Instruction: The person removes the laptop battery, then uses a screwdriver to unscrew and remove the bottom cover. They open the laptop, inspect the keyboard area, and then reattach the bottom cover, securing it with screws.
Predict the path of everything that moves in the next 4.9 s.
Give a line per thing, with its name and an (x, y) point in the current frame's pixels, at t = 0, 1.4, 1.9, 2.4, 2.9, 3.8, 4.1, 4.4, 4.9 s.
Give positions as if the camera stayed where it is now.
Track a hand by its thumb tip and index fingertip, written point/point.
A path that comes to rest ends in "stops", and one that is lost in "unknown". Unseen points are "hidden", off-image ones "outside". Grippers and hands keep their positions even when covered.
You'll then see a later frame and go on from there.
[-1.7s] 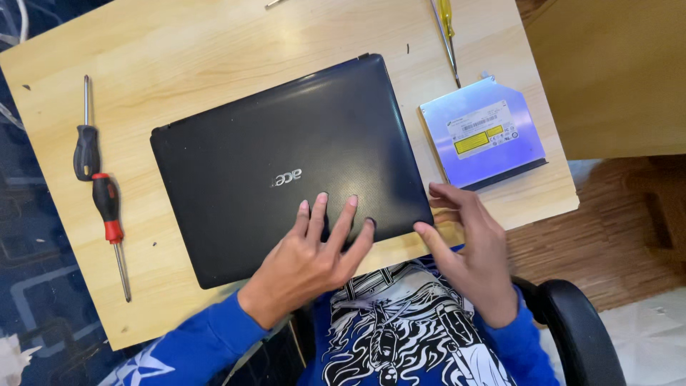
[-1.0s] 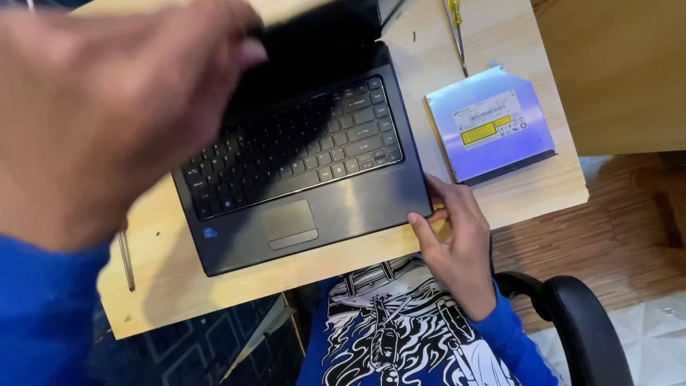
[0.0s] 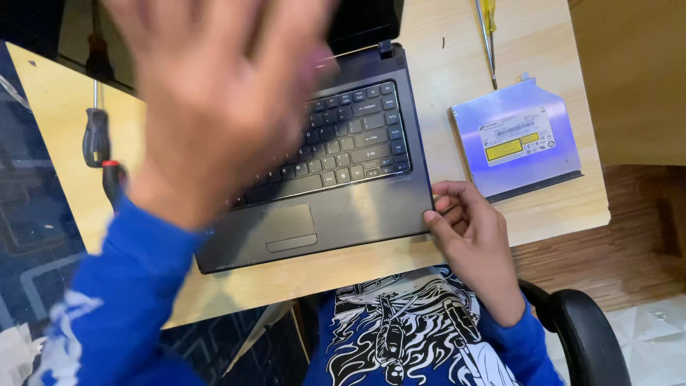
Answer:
black Acer laptop: (300, 129) (277, 95) (314, 93) (289, 108) (259, 129) (249, 140) stops
right hand: (427, 213)/(431, 190) (415, 236)/(418, 207) (410, 200)/(380, 175) (376, 180)/(361, 143) (381, 178)/(366, 164) (357, 177)/(387, 194) (356, 174)/(350, 161) (360, 171)/(370, 191) (370, 169)/(379, 191)

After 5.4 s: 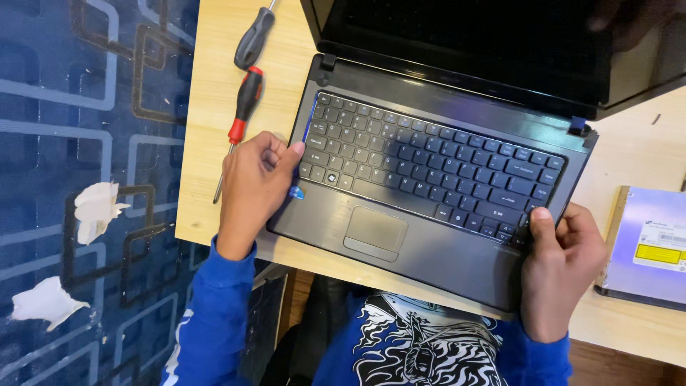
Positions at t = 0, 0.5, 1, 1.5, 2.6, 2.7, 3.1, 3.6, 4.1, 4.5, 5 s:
black Acer laptop: (445, 129) (443, 124) (441, 126) (438, 118) (446, 115) (444, 113) (447, 111) (442, 116) (436, 120) (429, 114) (441, 93)
left hand: (296, 144)/(283, 168) (299, 136)/(291, 151) (299, 138)/(289, 159) (294, 136)/(299, 132) (310, 129)/(300, 127) (309, 131)/(298, 128) (328, 92)/(304, 76) (320, 75)/(306, 70) (319, 80)/(312, 78) (337, 60)/(286, 20) outside
right hand: (540, 211)/(543, 235) (538, 208)/(545, 235) (545, 204)/(544, 221) (554, 198)/(556, 195) (562, 188)/(559, 208) (556, 189)/(557, 201) (553, 194)/(559, 184) (566, 178)/(567, 168) (566, 167)/(570, 164) (554, 132)/(599, 129) (555, 128)/(584, 100)

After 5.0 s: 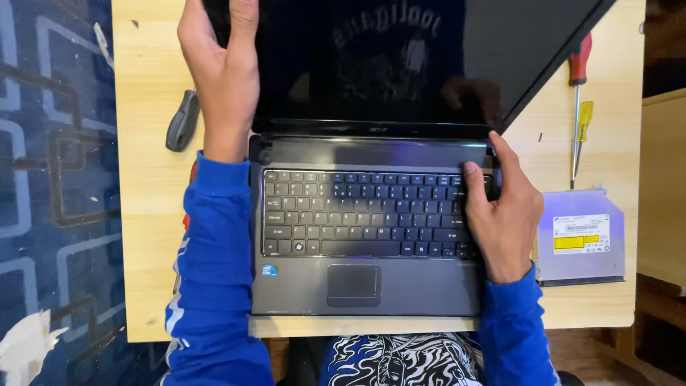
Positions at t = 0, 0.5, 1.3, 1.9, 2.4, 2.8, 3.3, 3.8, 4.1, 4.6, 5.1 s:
black Acer laptop: (375, 155) (376, 152) (371, 152) (373, 154) (375, 154) (374, 159) (375, 156) (378, 150) (383, 138) (345, 154) (321, 173)
right hand: (472, 165)/(488, 138) (476, 156)/(484, 156) (476, 154)/(486, 156) (475, 155)/(486, 157) (472, 160)/(486, 159) (468, 158)/(484, 160) (468, 158)/(483, 158) (472, 158)/(487, 157) (484, 134)/(498, 135) (257, 269)/(275, 200) (273, 270)/(292, 244)

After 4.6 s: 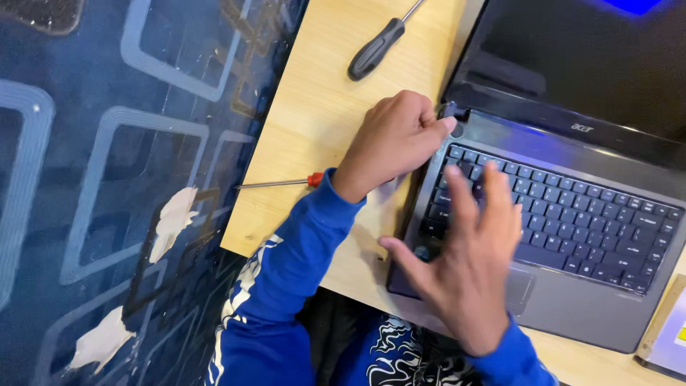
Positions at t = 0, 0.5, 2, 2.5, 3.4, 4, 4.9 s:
black Acer laptop: (568, 155) (537, 165) (468, 228) (499, 219) (483, 230) (554, 277) (499, 242)
left hand: (450, 120)/(414, 139) (447, 124)/(428, 132) (438, 115)/(429, 127) (473, 110)/(484, 74) (470, 128)/(484, 89) (512, 234)/(511, 184) (436, 238)/(420, 225)
right hand: (398, 233)/(460, 172) (412, 240)/(461, 225) (477, 350)/outside (477, 340)/(513, 275) (463, 236)/(490, 225) (609, 288)/(622, 190) (456, 353)/(495, 284)

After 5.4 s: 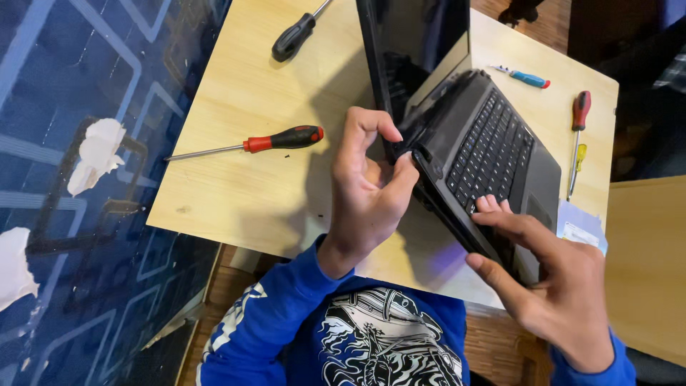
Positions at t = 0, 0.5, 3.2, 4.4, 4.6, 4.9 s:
black Acer laptop: (463, 129) (480, 160) (536, 195) (519, 191) (516, 191) (547, 189)
left hand: (401, 159)/(393, 141) (431, 196)/(418, 180) (483, 166)/(491, 122) (411, 246)/(372, 177) (496, 300)/(510, 275) (512, 299)/(515, 286)
right hand: (469, 257)/(478, 220) (525, 285)/(517, 236) (646, 265)/(635, 231) (521, 349)/(530, 306) (524, 345)/(524, 307) (553, 350)/(546, 308)

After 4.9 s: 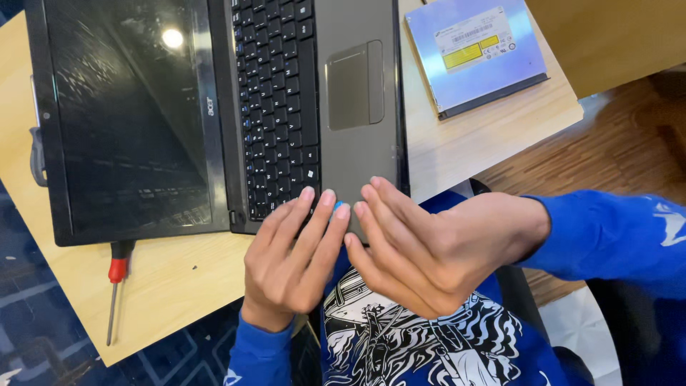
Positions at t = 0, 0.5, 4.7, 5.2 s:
black Acer laptop: (230, 113) (245, 101) (225, 164) (215, 175)
left hand: (336, 237)/(344, 211) (314, 249)/(295, 234) (181, 385)/(173, 359) outside/(164, 366)
right hand: (371, 282)/(353, 231) (393, 172)/(363, 128) unknown

